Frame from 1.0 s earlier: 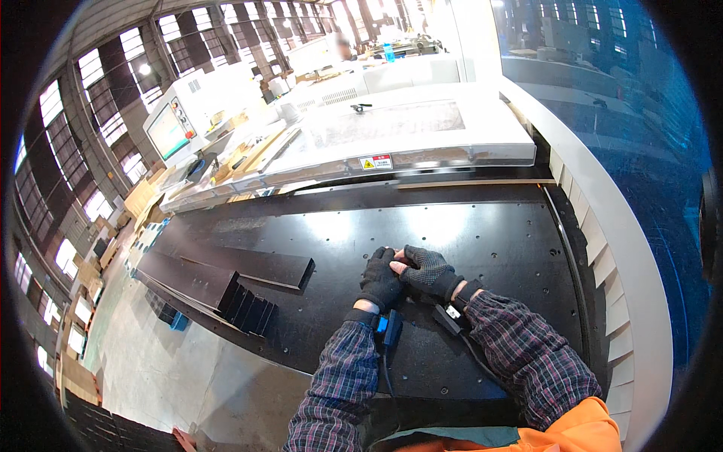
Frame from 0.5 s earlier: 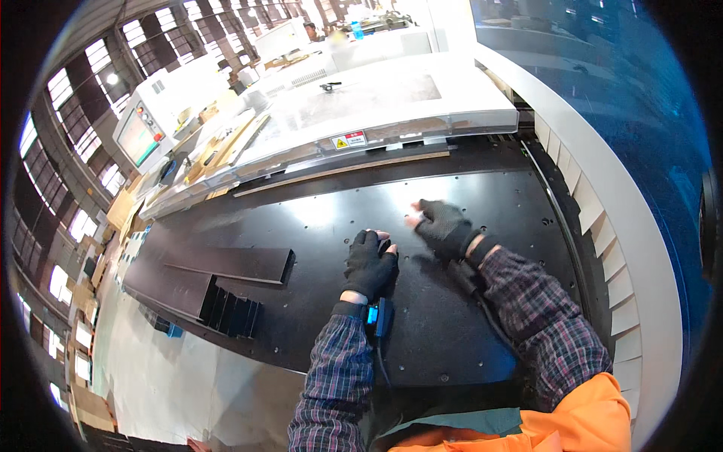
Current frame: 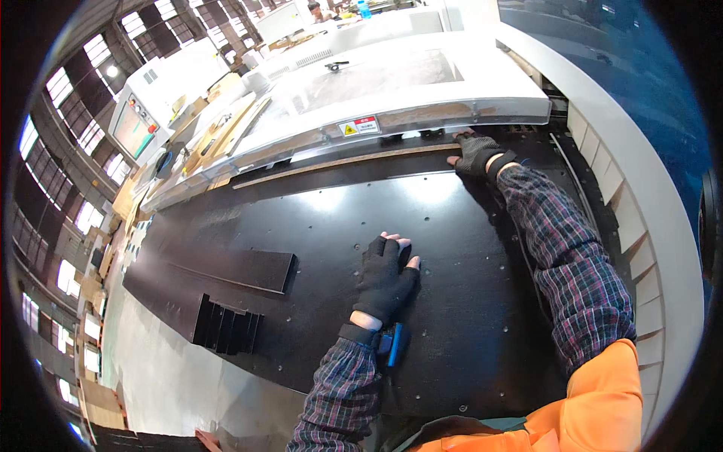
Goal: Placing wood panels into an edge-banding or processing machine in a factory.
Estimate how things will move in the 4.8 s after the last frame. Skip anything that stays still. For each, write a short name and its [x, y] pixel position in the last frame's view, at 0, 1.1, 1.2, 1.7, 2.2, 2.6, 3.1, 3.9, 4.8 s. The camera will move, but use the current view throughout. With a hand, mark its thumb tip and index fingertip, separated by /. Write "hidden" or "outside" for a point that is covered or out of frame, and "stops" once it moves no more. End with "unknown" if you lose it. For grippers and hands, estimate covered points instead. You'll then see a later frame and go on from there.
long black wood panel: [345, 158] [325, 291] [313, 300] [140, 270] [176, 286] stops
long black wood panel: [235, 269] [235, 269] [235, 269] [235, 269] [235, 269] [262, 266] [299, 250] [355, 242] [437, 172]
left hand: [411, 264]/[401, 244] [370, 292]/[350, 279] [370, 301]/[349, 285] [242, 372]/[199, 352] [295, 433]/[281, 428] [299, 400]/[285, 385] [374, 370]/[372, 344] [386, 273]/[372, 246] [333, 227]/[330, 213]
right hand: [447, 162]/[455, 137] [451, 377]/[463, 300] [457, 391]/[469, 313] [214, 337]/[207, 271] [182, 285]/[194, 243] [292, 288]/[299, 248] [423, 264]/[421, 207] [438, 247]/[438, 228] [474, 165]/[473, 162]

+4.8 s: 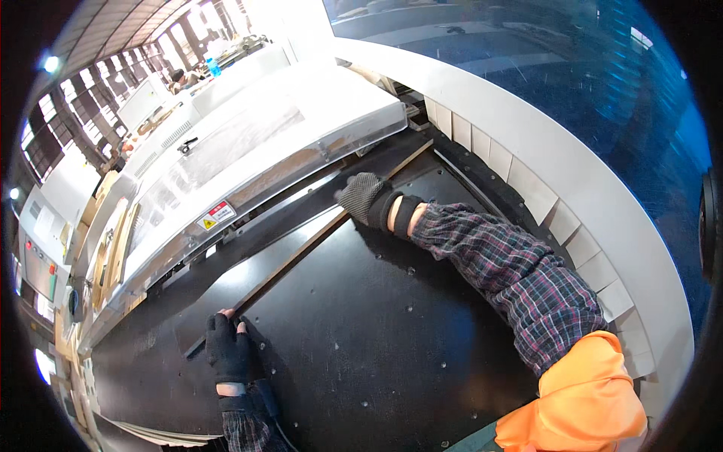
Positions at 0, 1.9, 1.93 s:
long black wood panel: [313, 228] [270, 210] [270, 210]
left hand: [240, 326]/[230, 313] [355, 376]/[340, 350] [356, 374]/[341, 349]
right hand: [348, 202]/[348, 199] [310, 188]/[302, 182] [310, 189]/[301, 183]

